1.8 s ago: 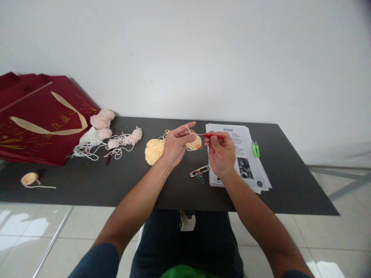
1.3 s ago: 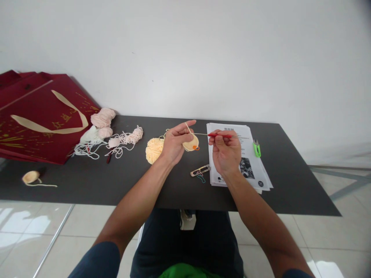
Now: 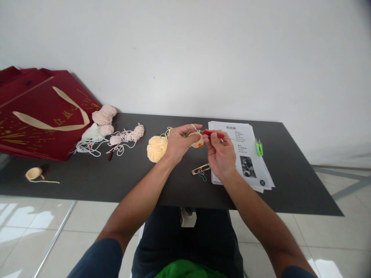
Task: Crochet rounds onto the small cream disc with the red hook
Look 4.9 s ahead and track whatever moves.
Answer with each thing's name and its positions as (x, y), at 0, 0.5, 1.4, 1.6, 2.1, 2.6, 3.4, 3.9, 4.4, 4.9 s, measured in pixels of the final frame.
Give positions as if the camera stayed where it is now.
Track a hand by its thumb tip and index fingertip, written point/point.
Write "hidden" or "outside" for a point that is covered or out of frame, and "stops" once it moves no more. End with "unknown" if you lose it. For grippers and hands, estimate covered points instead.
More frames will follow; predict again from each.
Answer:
red crochet hook: (213, 134) (213, 133) (216, 134) (221, 134) (225, 136) (216, 145) (219, 135) (225, 137) (224, 132) (215, 133)
left hand: (201, 135)/(201, 127) (200, 136)/(197, 120) (198, 136)/(195, 118) (197, 135)/(194, 118) (195, 135)/(193, 118) (192, 129)/(186, 117) (200, 135)/(195, 118) (196, 135)/(195, 118) (199, 136)/(198, 123) (200, 133)/(196, 120)
right hand: (213, 132)/(214, 132) (213, 131)/(212, 132) (215, 133)/(217, 134) (218, 133)/(221, 134) (219, 134)/(223, 134) (208, 142)/(211, 140) (214, 134)/(217, 134) (218, 135)/(223, 135) (220, 131)/(223, 132) (214, 131)/(215, 131)

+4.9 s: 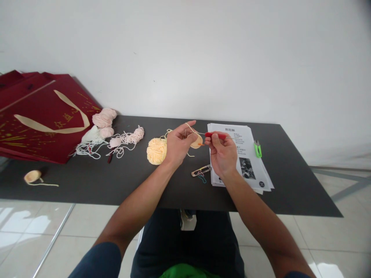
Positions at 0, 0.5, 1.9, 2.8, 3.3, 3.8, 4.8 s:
red crochet hook: (214, 135) (211, 148) (222, 136) (211, 136) (221, 136) (221, 141) (217, 138)
small cream crochet disc: (197, 141) (195, 138) (187, 146) (197, 143) (196, 142) (195, 141) (194, 137)
left hand: (199, 135)/(195, 122) (197, 131)/(194, 120) (192, 141)/(197, 131) (201, 138)/(196, 121) (196, 137)/(193, 121) (195, 135)/(191, 121) (193, 133)/(188, 121)
right hand: (213, 133)/(214, 133) (203, 145)/(204, 141) (219, 136)/(223, 136) (210, 135)/(211, 135) (217, 135)/(222, 136) (215, 138)/(219, 139) (213, 137)/(216, 136)

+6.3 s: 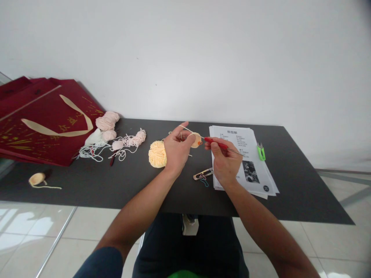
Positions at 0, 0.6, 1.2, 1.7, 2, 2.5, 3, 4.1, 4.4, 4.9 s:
red crochet hook: (216, 143) (227, 139) (224, 138) (223, 138) (228, 139) (226, 141) (219, 149) (225, 145) (229, 140) (228, 143)
small cream crochet disc: (196, 141) (195, 144) (201, 147) (200, 145) (200, 145) (199, 144) (197, 139) (197, 147) (197, 147) (193, 151)
left hand: (196, 134)/(188, 122) (196, 139)/(199, 127) (203, 141)/(203, 129) (201, 140)/(198, 125) (201, 139)/(198, 125) (199, 139)/(196, 125) (197, 134)/(189, 125) (199, 140)/(195, 125) (199, 142)/(199, 127) (197, 147)/(202, 136)
right hand: (212, 142)/(213, 139) (227, 135)/(223, 138) (225, 132)/(222, 137) (224, 135)/(223, 137) (228, 137)/(227, 138) (226, 140)/(224, 139) (213, 148)/(211, 145) (219, 144)/(219, 144) (224, 139)/(226, 140) (223, 140)/(225, 141)

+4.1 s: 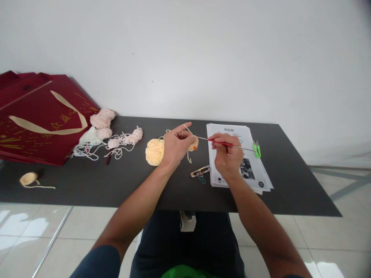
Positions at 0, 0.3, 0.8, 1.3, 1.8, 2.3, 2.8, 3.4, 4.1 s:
red crochet hook: (221, 143) (226, 138) (224, 140) (213, 136) (214, 137) (211, 146) (215, 136) (219, 138) (212, 136)
small cream crochet disc: (194, 144) (194, 145) (190, 149) (197, 144) (196, 143) (194, 139) (193, 144) (185, 145) (195, 144)
left hand: (196, 138)/(192, 123) (196, 140)/(196, 125) (194, 145)/(199, 133) (201, 139)/(199, 133) (199, 135)/(197, 125) (196, 132)/(194, 125) (198, 138)/(197, 126) (192, 142)/(197, 131) (201, 141)/(201, 135)
right hand: (216, 141)/(216, 141) (220, 137)/(223, 137) (220, 138)/(222, 139) (213, 135)/(214, 136) (211, 136)/(213, 135) (202, 143)/(202, 140) (212, 135)/(213, 135) (214, 137)/(217, 137) (212, 135)/(212, 136)

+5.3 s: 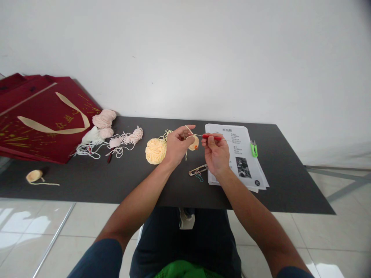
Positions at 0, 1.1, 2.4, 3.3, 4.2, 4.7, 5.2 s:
left hand: (196, 139)/(195, 127) (191, 135)/(188, 125) (193, 134)/(187, 122) (191, 140)/(198, 132) (195, 139)/(198, 129) (195, 137)/(194, 126) (194, 136)/(191, 123)
right hand: (209, 135)/(210, 137) (207, 142)/(210, 141) (206, 138)/(206, 136) (217, 130)/(216, 133) (218, 131)/(217, 131) (216, 133)/(218, 134) (215, 136)/(219, 136)

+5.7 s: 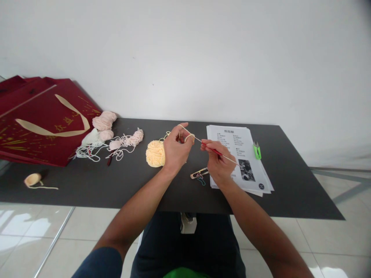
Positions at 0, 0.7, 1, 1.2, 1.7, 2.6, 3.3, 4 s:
red crochet hook: (213, 150) (211, 147) (219, 139) (219, 142) (222, 140) (213, 139) (211, 146) (216, 140)
small cream crochet disc: (191, 140) (194, 138) (196, 145) (195, 147) (193, 146) (193, 145) (193, 143) (195, 148)
left hand: (192, 136)/(189, 125) (193, 132)/(189, 121) (199, 140)/(196, 126) (198, 142)/(195, 128) (194, 142)/(195, 128) (197, 137)/(194, 126) (197, 135)/(193, 124) (201, 143)/(200, 128)
right hand: (207, 148)/(206, 147) (204, 146)/(204, 142) (215, 138)/(217, 137) (213, 141)/(216, 141) (216, 139)/(220, 139) (210, 137)/(211, 136) (204, 145)/(205, 141) (214, 139)/(216, 140)

